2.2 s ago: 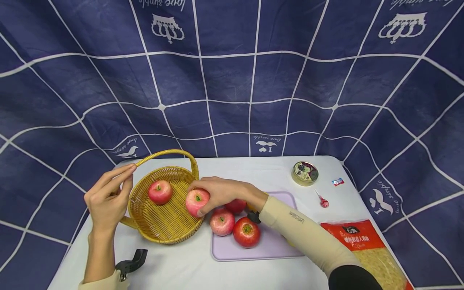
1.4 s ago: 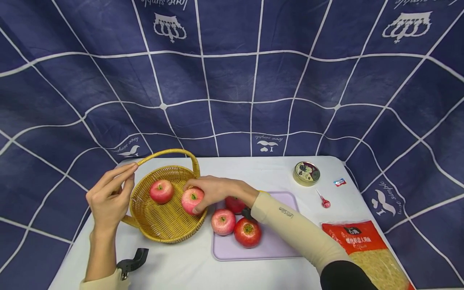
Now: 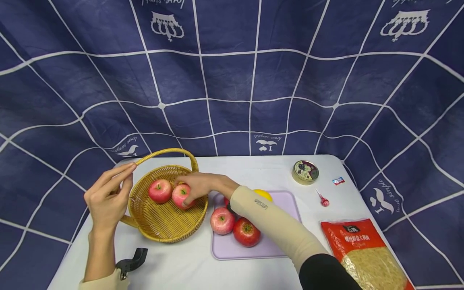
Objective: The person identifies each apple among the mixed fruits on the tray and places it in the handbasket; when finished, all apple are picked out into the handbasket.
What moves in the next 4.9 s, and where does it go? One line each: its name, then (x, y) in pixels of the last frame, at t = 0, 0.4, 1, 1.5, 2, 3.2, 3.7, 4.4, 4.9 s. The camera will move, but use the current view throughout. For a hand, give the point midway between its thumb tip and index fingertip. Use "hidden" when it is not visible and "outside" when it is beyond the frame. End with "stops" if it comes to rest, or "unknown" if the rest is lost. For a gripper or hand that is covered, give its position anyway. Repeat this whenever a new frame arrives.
pale pink apple: (183, 196) (179, 195) (178, 193) (178, 193) (178, 191) (177, 188) stops
right hand: (174, 199) (171, 198) (168, 196) (168, 196) (170, 192) (170, 187) (167, 192) (177, 208) (206, 216)

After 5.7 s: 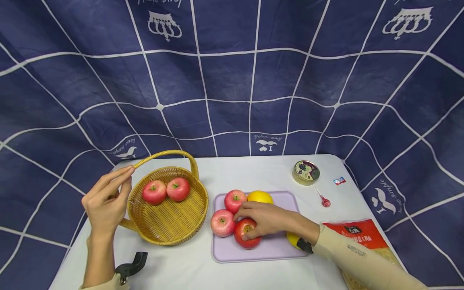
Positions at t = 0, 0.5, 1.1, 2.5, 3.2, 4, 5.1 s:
red pomegranate: (247, 233) (247, 233) (247, 233) (247, 236) (246, 236) (244, 239) (238, 237)
right hand: (236, 234) (239, 239) (240, 240) (239, 242) (238, 241) (236, 244) (230, 245)

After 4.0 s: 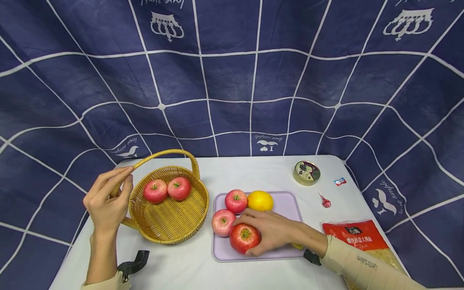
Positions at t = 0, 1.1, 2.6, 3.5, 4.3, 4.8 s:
red pomegranate: (244, 238) (238, 236) (222, 221) (217, 209) (208, 206) (201, 204)
right hand: (236, 244) (230, 244) (214, 226) (208, 212) (200, 210) (193, 208)

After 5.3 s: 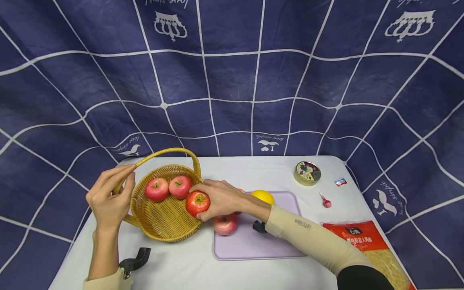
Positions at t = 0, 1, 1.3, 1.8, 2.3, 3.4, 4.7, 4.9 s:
red pomegranate: (198, 204) (185, 198) (181, 199) (172, 204) (167, 209) (159, 214) (155, 213) (157, 211)
right hand: (190, 207) (177, 201) (173, 204) (162, 209) (158, 213) (152, 214) (151, 211) (152, 209)

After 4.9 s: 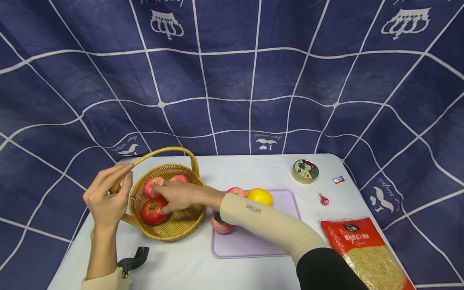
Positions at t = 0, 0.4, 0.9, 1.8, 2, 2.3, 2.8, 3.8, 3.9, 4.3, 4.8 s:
pinkish-red apple: (236, 193) (236, 193) (236, 193) (236, 193) (233, 195) (233, 195) (231, 195) (229, 192) (229, 192) (227, 191) (224, 191)
right hand: (150, 208) (161, 201) (189, 201) (223, 202) (228, 201) (229, 202) (227, 205) (223, 200) (223, 200) (221, 198) (219, 198)

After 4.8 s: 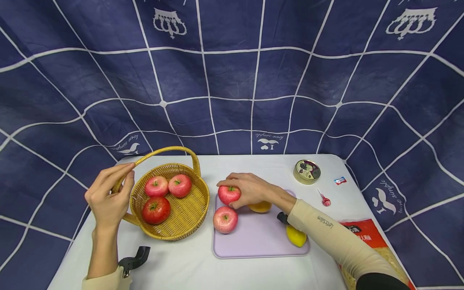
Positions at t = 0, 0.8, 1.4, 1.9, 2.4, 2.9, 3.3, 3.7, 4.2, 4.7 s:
pinkish-red apple: (229, 193) (225, 195) (219, 197) (213, 198) (205, 199) (198, 201) (193, 204) (187, 209) (184, 213) (186, 213)
right hand: (220, 198) (214, 200) (207, 202) (200, 204) (192, 204) (187, 206) (183, 210) (177, 214) (176, 222) (176, 217)

